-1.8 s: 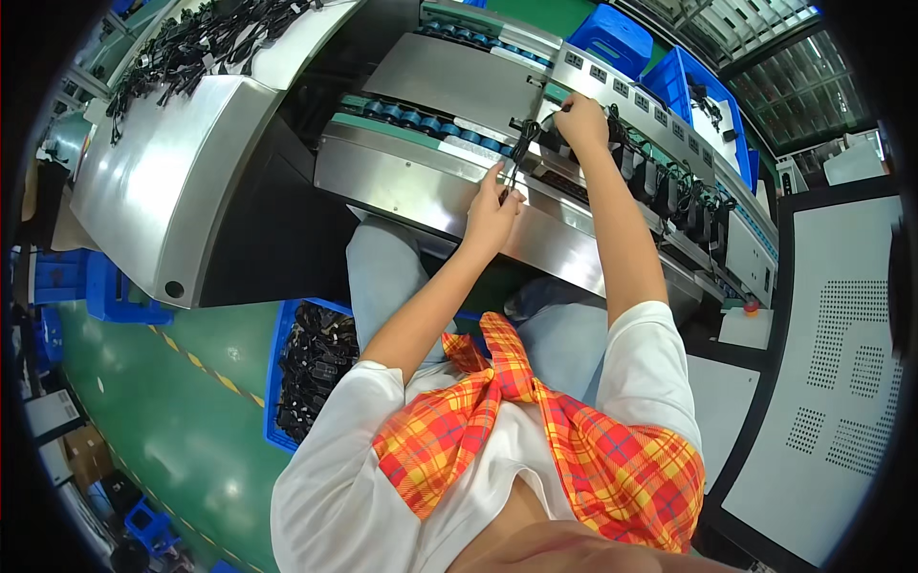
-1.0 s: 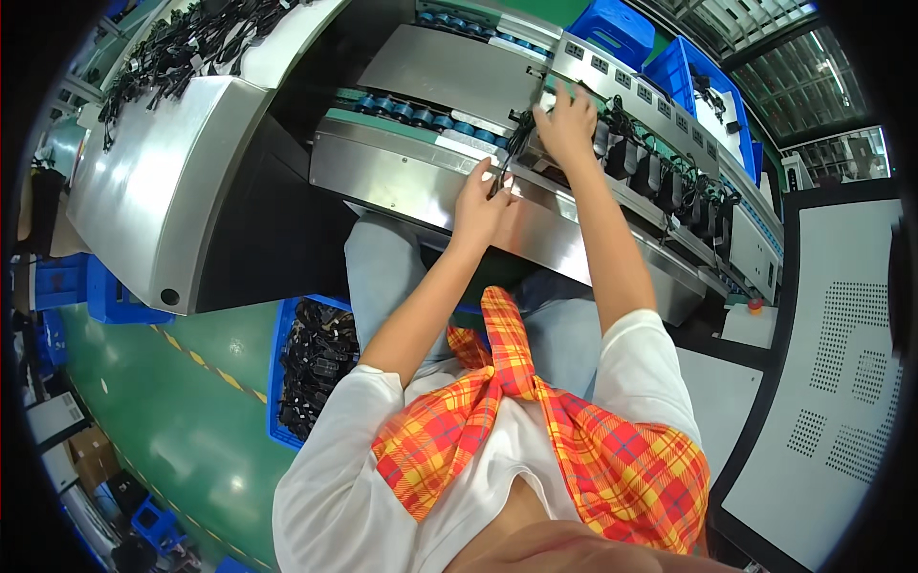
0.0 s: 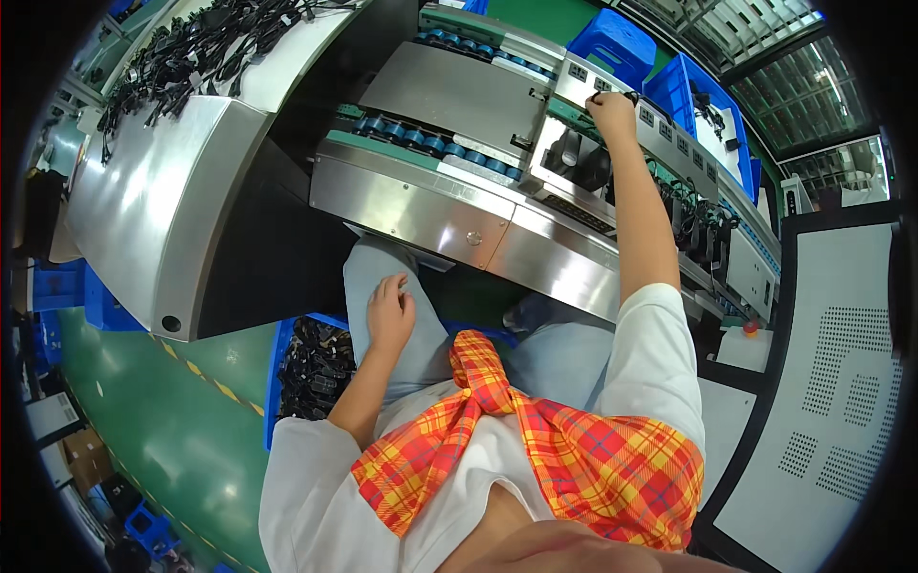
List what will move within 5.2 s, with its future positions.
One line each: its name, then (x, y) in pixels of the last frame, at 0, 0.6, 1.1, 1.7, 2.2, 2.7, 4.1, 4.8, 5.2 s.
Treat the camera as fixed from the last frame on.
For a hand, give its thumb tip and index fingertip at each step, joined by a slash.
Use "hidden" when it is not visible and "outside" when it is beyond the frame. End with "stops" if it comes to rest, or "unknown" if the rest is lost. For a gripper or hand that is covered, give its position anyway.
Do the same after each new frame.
black power adapter with cable: hidden hidden hidden hidden outside outside hidden (592, 279) (718, 161)
black power adapter with cable: hidden hidden hidden hidden outside outside hidden (578, 317) (548, 277)
left hand: (405, 297)/(403, 281) (411, 295)/(411, 283) (411, 294)/(413, 285) (394, 298)/(396, 290) (318, 96)/(316, 82) outside unknown
right hand: (587, 101)/(592, 104) (587, 116)/(596, 117) (598, 118)/(606, 117) (609, 102)/(615, 108) (568, 146)/(609, 133) (556, 156)/(587, 148) (552, 153)/(586, 139) (587, 276)/(572, 264) (724, 165)/(715, 153)

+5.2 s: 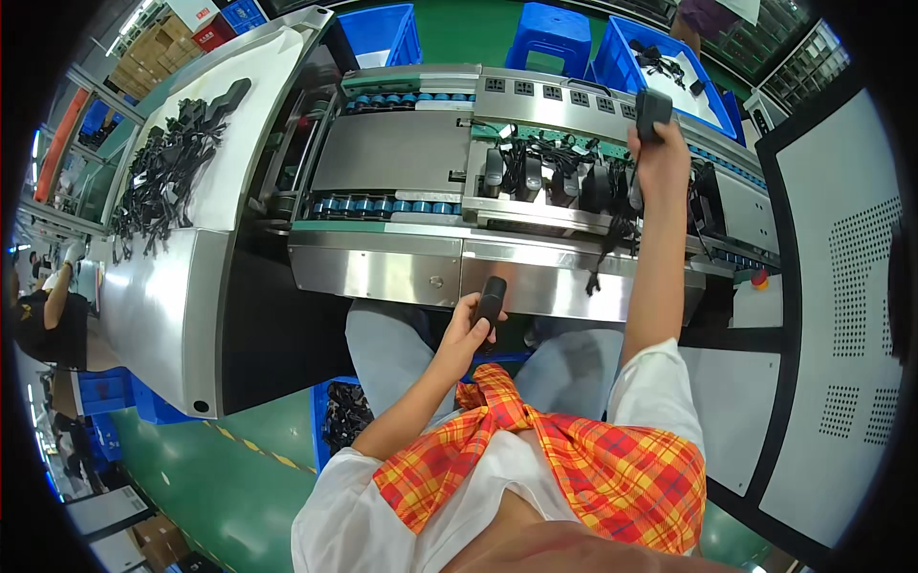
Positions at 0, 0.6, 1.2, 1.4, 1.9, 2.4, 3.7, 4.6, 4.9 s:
black power adapter with cable: (654, 113) (596, 93) (592, 93) (582, 91) (591, 94) (590, 98) hidden (590, 97) (590, 97)
black power adapter with cable: (489, 304) (485, 287) (473, 303) (489, 302) (485, 305) (486, 297) (567, 87) (560, 82) (567, 88)
left hand: (489, 320)/(489, 297) (484, 310)/(482, 289) (474, 321)/(471, 301) (487, 319)/(483, 298) (487, 326)/(481, 305) (491, 318)/(482, 294) (402, 339)/(403, 335) (400, 338)/(401, 335) unknown
right hand: (660, 115)/(649, 107) (596, 94)/(603, 76) (592, 97)/(603, 79) (575, 101)/(584, 80) (591, 97)/(601, 79) (584, 109)/(600, 87) (566, 91)/(575, 69) (552, 89)/(560, 68) (565, 91)/(573, 68)

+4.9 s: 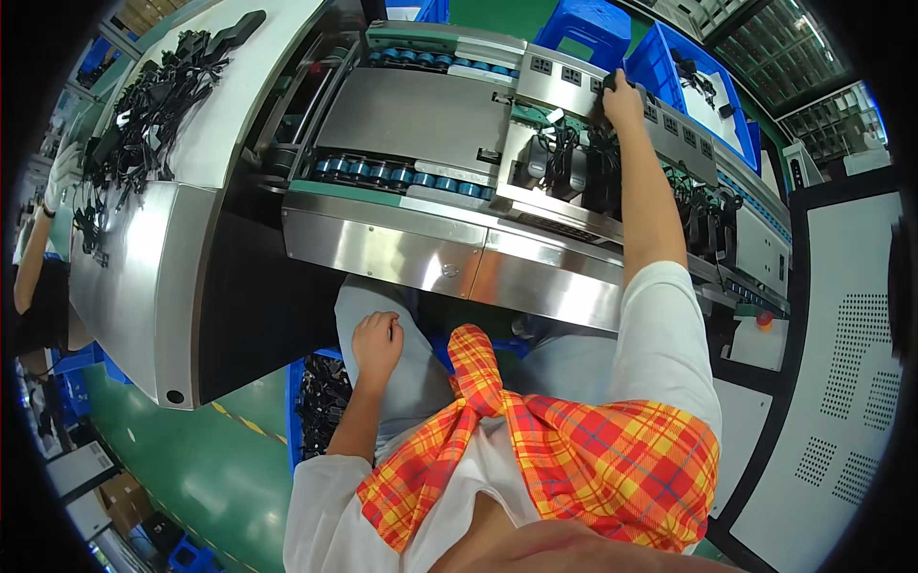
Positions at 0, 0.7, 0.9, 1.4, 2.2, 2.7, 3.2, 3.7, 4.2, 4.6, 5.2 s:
right hand: (606, 86)/(618, 65) (610, 95)/(615, 82) (626, 132)/(629, 125) (638, 144)/(648, 160) (587, 112)/(596, 110) (581, 115)/(589, 111) (581, 120)/(589, 115) (634, 137)/(637, 137) (658, 131)/(652, 142) (671, 203)/(670, 211) (615, 123)/(626, 120)

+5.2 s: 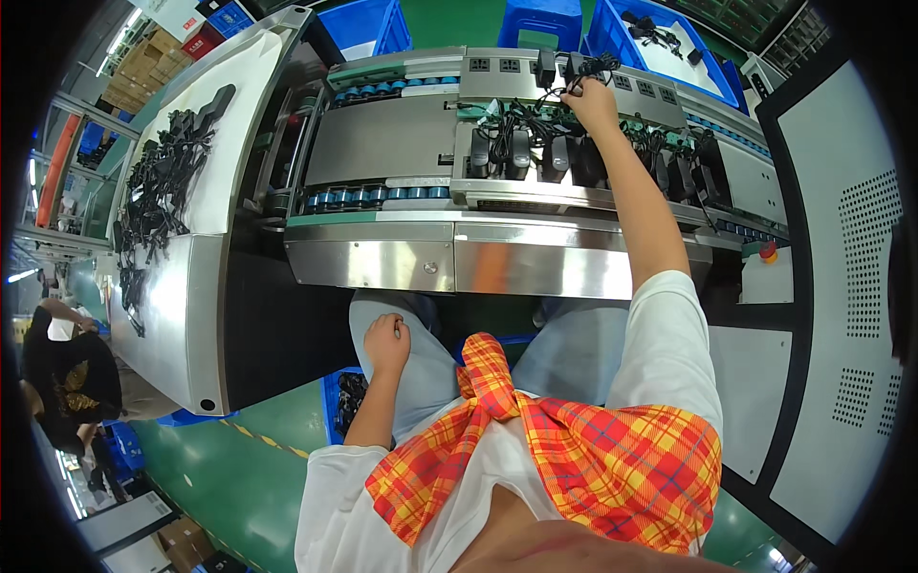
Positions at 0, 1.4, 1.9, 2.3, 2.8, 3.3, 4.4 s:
black power adapter with cable: hidden hidden hidden (219, 99) (219, 99) (219, 99) (234, 83)
left hand: (399, 323)/(400, 321) (402, 324)/(401, 321) (400, 323)/(399, 320) (398, 340)/(399, 328) (161, 192)/(155, 187) (167, 212)/(169, 199) (244, 91)/(232, 85)
right hand: (566, 96)/(577, 91) (560, 93)/(575, 93) (559, 98)/(571, 95) (576, 104)/(582, 92) (586, 163)/(592, 151) (590, 165)/(597, 162) (590, 168)/(595, 166)

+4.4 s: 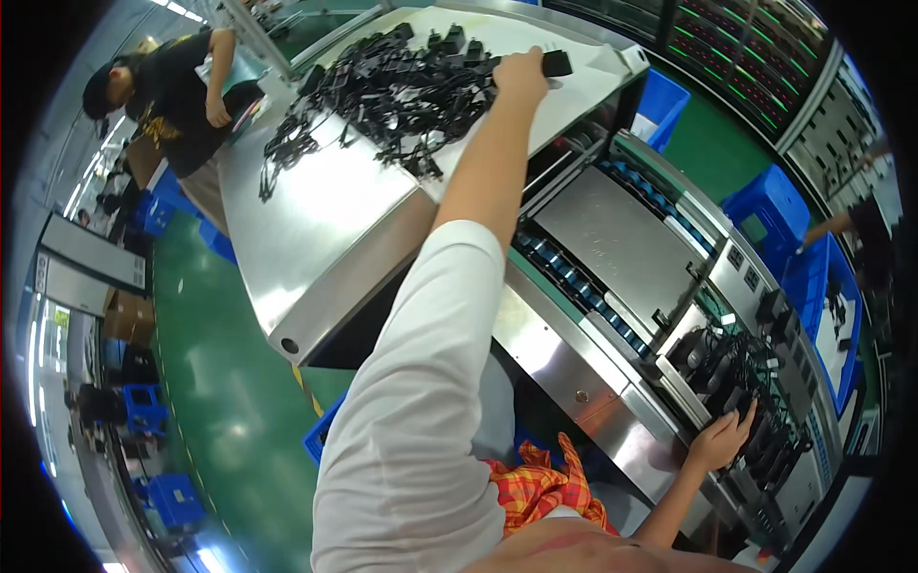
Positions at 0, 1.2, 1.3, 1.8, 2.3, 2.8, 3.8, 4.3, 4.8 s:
black power adapter with cable: (552, 64) (608, 53) (664, 419) (710, 477) (768, 280) (763, 276) (761, 288) stops
black power adapter with cable: (516, 66) (494, 25) (610, 368) (593, 430) (576, 415) (573, 413) (587, 412) (765, 277) (751, 257)
left hand: (545, 75)/(537, 58) (603, 137)/(559, 50) (624, 397)/(636, 323) (596, 461)/(601, 433) (583, 445)/(584, 421) (581, 441)/(582, 410) (569, 443)/(582, 413) (504, 392)/(505, 389) (502, 394)/(500, 390)
right hand: (735, 413)/(736, 409) (707, 434)/(730, 423) (644, 469)/(689, 450) (705, 475)/(726, 446) (768, 278)/(776, 270) (761, 279)/(776, 264) (590, 419)/(621, 389) (767, 275)/(782, 262) (749, 251)/(767, 239)

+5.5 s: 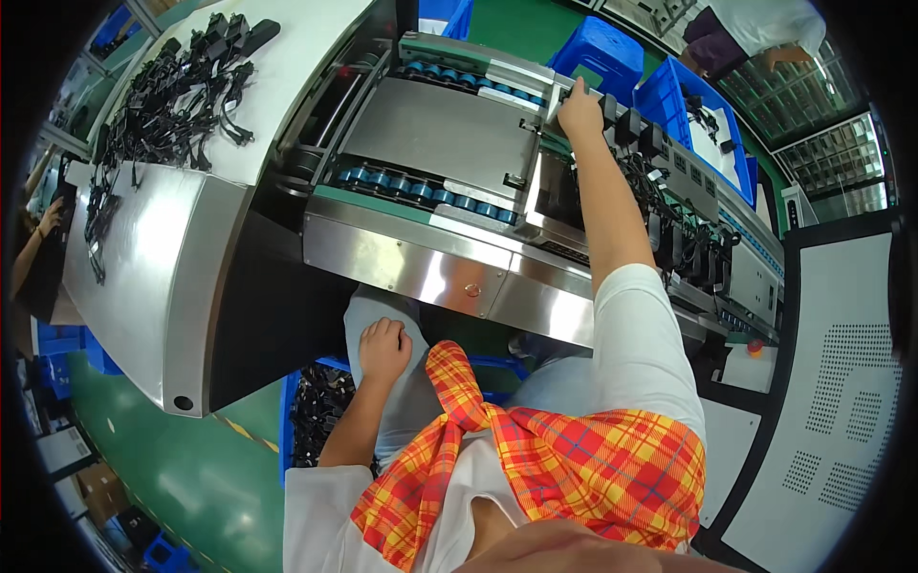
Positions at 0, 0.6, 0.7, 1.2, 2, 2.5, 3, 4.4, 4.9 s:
right hand: (567, 100)/(584, 79) (584, 171)/(612, 189) (584, 206)/(616, 223) (607, 115)/(602, 117) (567, 128)/(577, 128) (566, 126)/(579, 126) (560, 136)/(559, 134) (619, 205)/(623, 209) (625, 117)/(621, 118)

